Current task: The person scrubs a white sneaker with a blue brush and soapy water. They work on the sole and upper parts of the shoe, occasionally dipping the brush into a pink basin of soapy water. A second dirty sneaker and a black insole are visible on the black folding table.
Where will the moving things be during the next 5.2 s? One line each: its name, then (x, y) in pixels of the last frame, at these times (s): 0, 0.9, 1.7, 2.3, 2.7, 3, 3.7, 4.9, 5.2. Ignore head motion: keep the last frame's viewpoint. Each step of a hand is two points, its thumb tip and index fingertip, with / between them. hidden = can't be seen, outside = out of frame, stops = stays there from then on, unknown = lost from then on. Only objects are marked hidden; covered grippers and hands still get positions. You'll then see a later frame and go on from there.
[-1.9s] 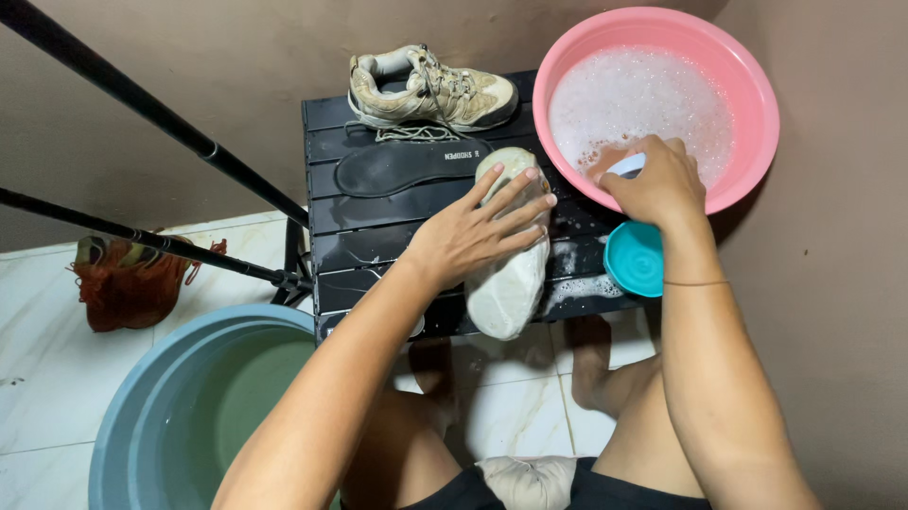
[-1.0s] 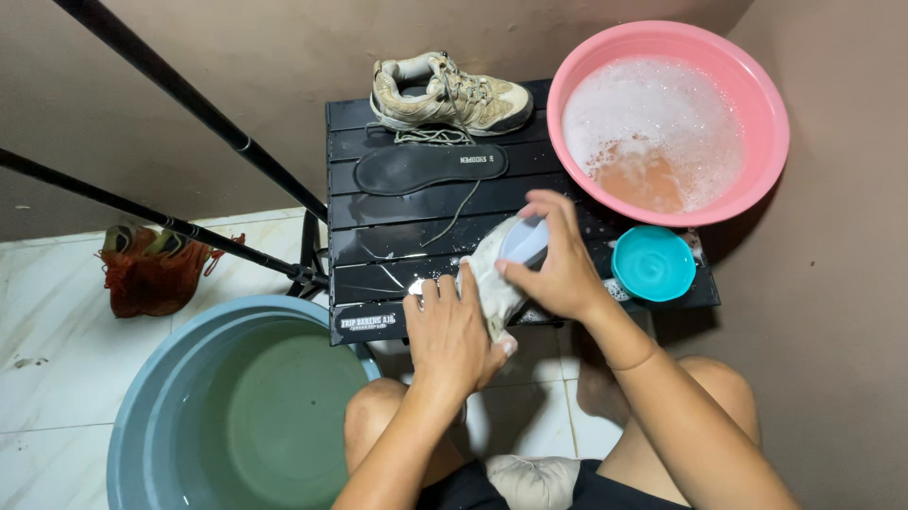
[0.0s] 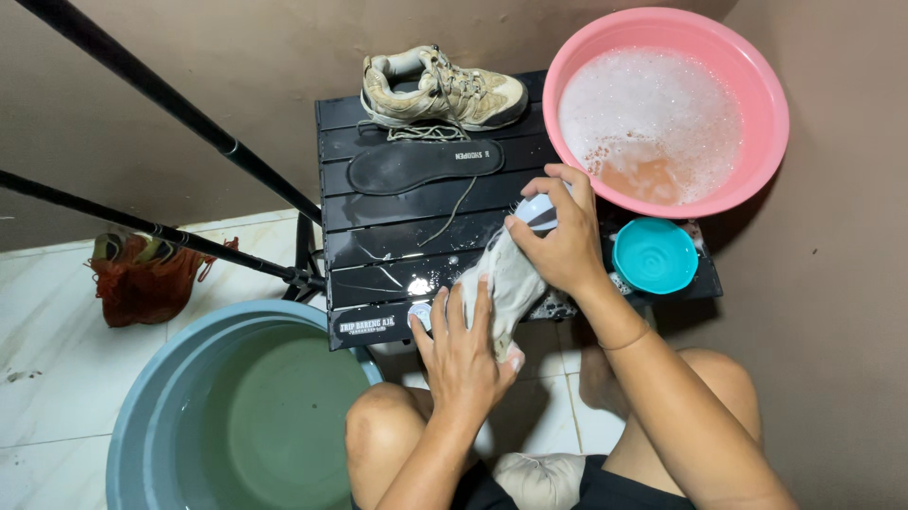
blue scrub brush: (536, 213) (526, 237) (525, 229) (531, 215) (526, 226) (509, 265) (542, 249) (535, 291) (545, 266)
left hand: (511, 356)/(483, 277) (515, 351)/(486, 291) (521, 338)/(476, 274) (520, 338)/(473, 286) (521, 339)/(476, 288) (520, 343)/(475, 289) (523, 340)/(474, 284) (521, 345)/(476, 276) (532, 344)/(477, 273)
right hand: (513, 221)/(527, 197) (508, 259)/(515, 225) (505, 247)/(518, 210) (510, 232)/(527, 202) (506, 258)/(516, 222) (494, 302)/(502, 269) (521, 272)/(546, 249) (518, 328)/(530, 299) (521, 293)/(543, 270)

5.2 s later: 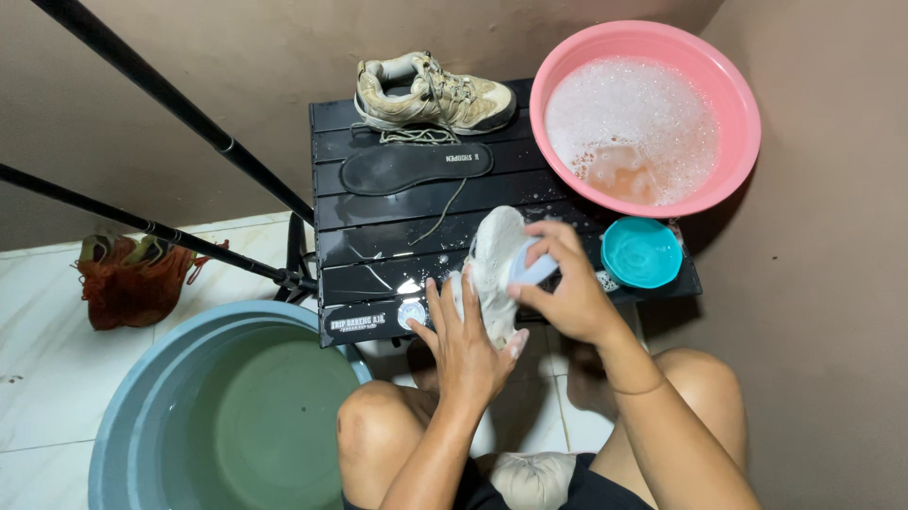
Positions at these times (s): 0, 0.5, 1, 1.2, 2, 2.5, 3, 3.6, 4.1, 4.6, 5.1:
white sneaker: (488, 295) (461, 307) (464, 304) (468, 305) (462, 294) stops
blue scrub brush: (532, 264) (537, 244) (534, 248) (531, 243) (527, 258) (524, 267) (544, 244) (545, 241) (536, 243) (508, 269) (492, 283)
left hand: (520, 341)/(467, 270) (475, 356)/(437, 268) (462, 341)/(462, 252) (477, 348)/(471, 246) (480, 325)/(459, 232) (475, 316)/(454, 231) (475, 320)/(460, 234) (470, 313)/(457, 236) (470, 311)/(457, 234) (471, 312)/(460, 235) (468, 324)/(468, 246)
right hand: (509, 290)/(530, 267) (512, 251)/(535, 223) (509, 258)/(529, 221) (507, 252)/(531, 220) (506, 271)/(523, 237) (501, 285)/(517, 256) (521, 248)/(547, 230) (521, 252)/(553, 236) (511, 254)/(536, 228) (485, 292)/(497, 254) (470, 318)/(477, 269)

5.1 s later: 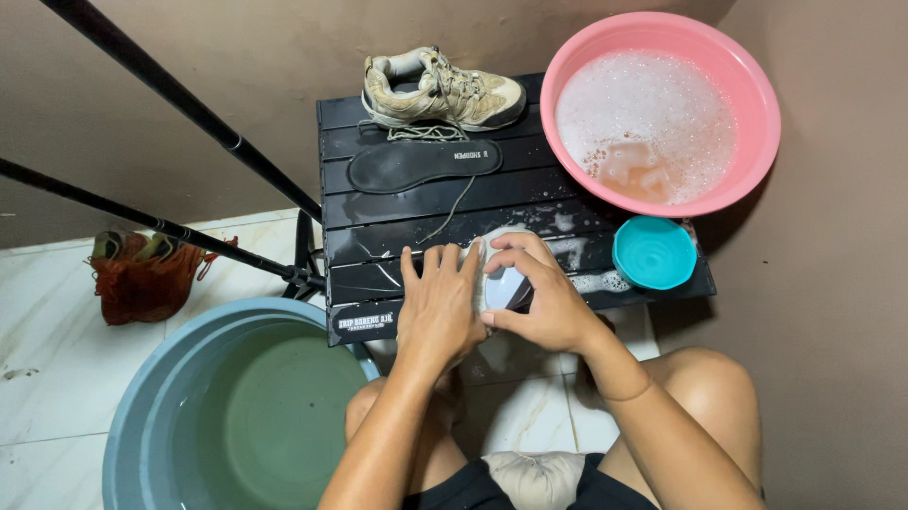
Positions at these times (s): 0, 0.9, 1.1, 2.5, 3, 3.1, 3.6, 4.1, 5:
white sneaker: (471, 290) (449, 299) (450, 298) (451, 296) (447, 288) stops
blue scrub brush: (502, 283) (537, 240) (530, 246) (549, 245) (546, 249) (541, 262) (542, 262) (543, 264) (545, 279)
left hand: (477, 325)/(477, 245) (497, 324)/(471, 240) (492, 326)/(473, 245) (489, 323)/(475, 242) (495, 320)/(471, 236) (493, 318)/(470, 235) (491, 314)/(469, 232) stops
right hand: (479, 319)/(487, 269) (511, 255)/(532, 227) (508, 260)/(523, 231) (529, 255)/(556, 237) (523, 270)/(551, 250) (516, 282)/(542, 260) (518, 280)/(543, 260) (522, 278)/(546, 263) (523, 302)/(549, 279)

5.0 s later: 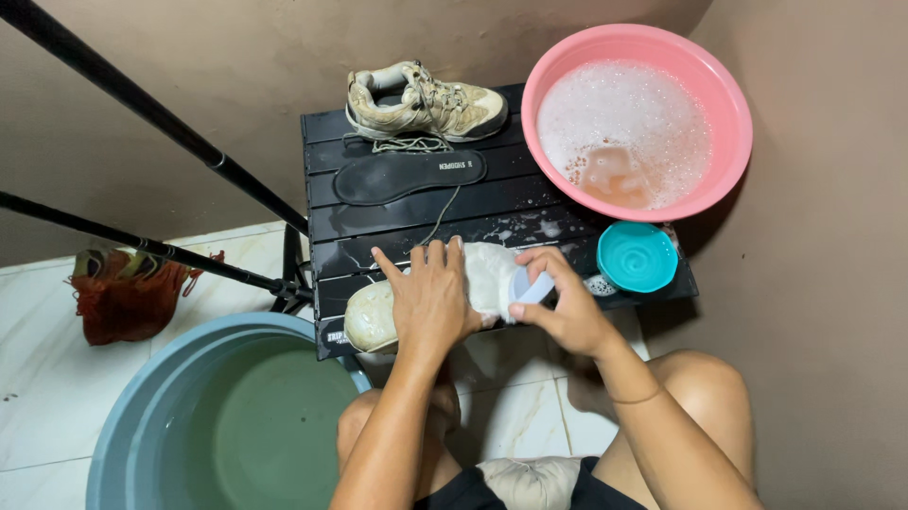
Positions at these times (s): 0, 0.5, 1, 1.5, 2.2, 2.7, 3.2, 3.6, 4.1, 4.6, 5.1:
white sneaker: (437, 295) (434, 296) (435, 293) (435, 294) (474, 284) (487, 270) (489, 270) (487, 272) (487, 270) stops
blue scrub brush: (529, 286) (523, 281) (538, 259) (537, 264) (503, 295) (504, 282) (497, 285) (521, 243) (512, 242) (514, 240) (523, 259)
left hand: (483, 320)/(455, 242) (479, 316)/(453, 242) (478, 312)/(452, 240) (472, 313)/(452, 240) (476, 337)/(432, 282) (496, 342)/(454, 281) (504, 339)/(457, 285) (505, 338)/(458, 283) (506, 339)/(459, 281) (507, 338)/(462, 278) (507, 336)/(469, 281)
right hand: (508, 310)/(533, 286) (498, 302)/(522, 278) (516, 268)/(543, 249) (515, 277)/(541, 260) (476, 326)/(491, 278) (484, 315)/(499, 279) (476, 315)/(492, 280) (494, 262)/(517, 238) (486, 267)/(503, 244) (486, 264)/(507, 241) (503, 286)/(520, 258)

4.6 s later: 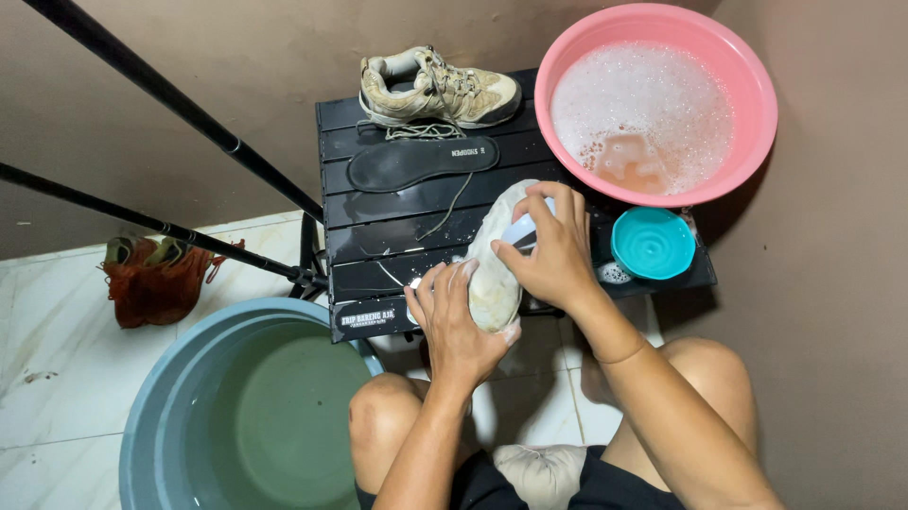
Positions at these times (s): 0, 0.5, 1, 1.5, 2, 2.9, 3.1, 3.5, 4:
blue scrub brush: (526, 225) (536, 244) (530, 253) (529, 263) (527, 265) (527, 259) (545, 243) (522, 270) (526, 271)
right hand: (498, 250)/(520, 226) (515, 272)/(532, 243) (509, 279)/(527, 250) (508, 294)/(528, 263) (502, 296)/(527, 265) (497, 286)/(519, 262) (513, 275)/(532, 254) (500, 303)/(518, 268) (502, 305)/(523, 277)

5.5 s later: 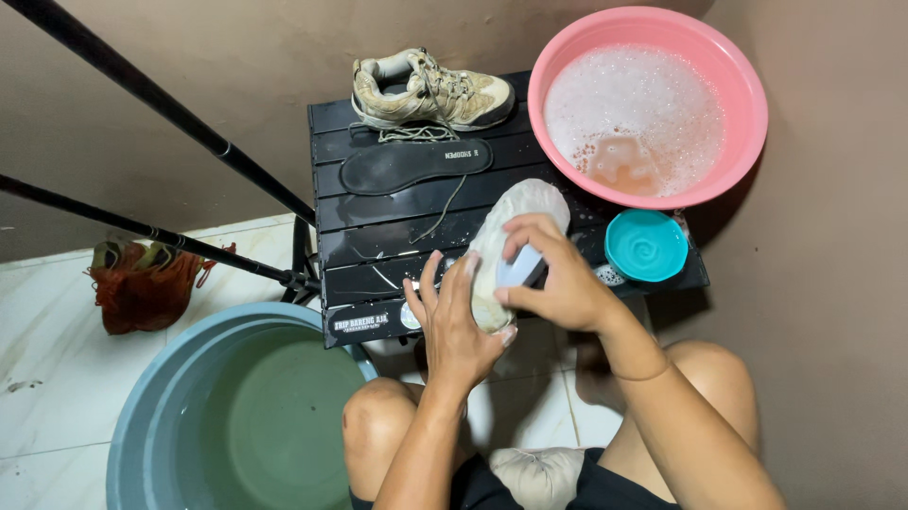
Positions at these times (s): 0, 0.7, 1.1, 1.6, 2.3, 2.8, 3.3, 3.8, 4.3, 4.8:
blue scrub brush: (519, 265) (520, 255) (518, 250) (505, 259) (516, 243) (518, 240) (530, 237) (532, 235) (528, 247) (523, 261)
left hand: (514, 330)/(476, 256) (517, 324)/(475, 266) (517, 334)/(476, 273) (516, 337)/(482, 283) (517, 334)/(481, 287) (518, 331)/(479, 287) (517, 325)/(473, 269) (512, 321)/(475, 266) (511, 318)/(469, 263) (506, 318)/(463, 261)
right hand: (495, 296)/(507, 255) (499, 284)/(513, 250) (494, 274)/(515, 244) (481, 291)/(493, 252) (492, 271)/(509, 245) (494, 263)/(512, 237) (506, 256)/(528, 232) (507, 252)/(530, 232) (503, 271)/(523, 242) (500, 293)/(517, 259)

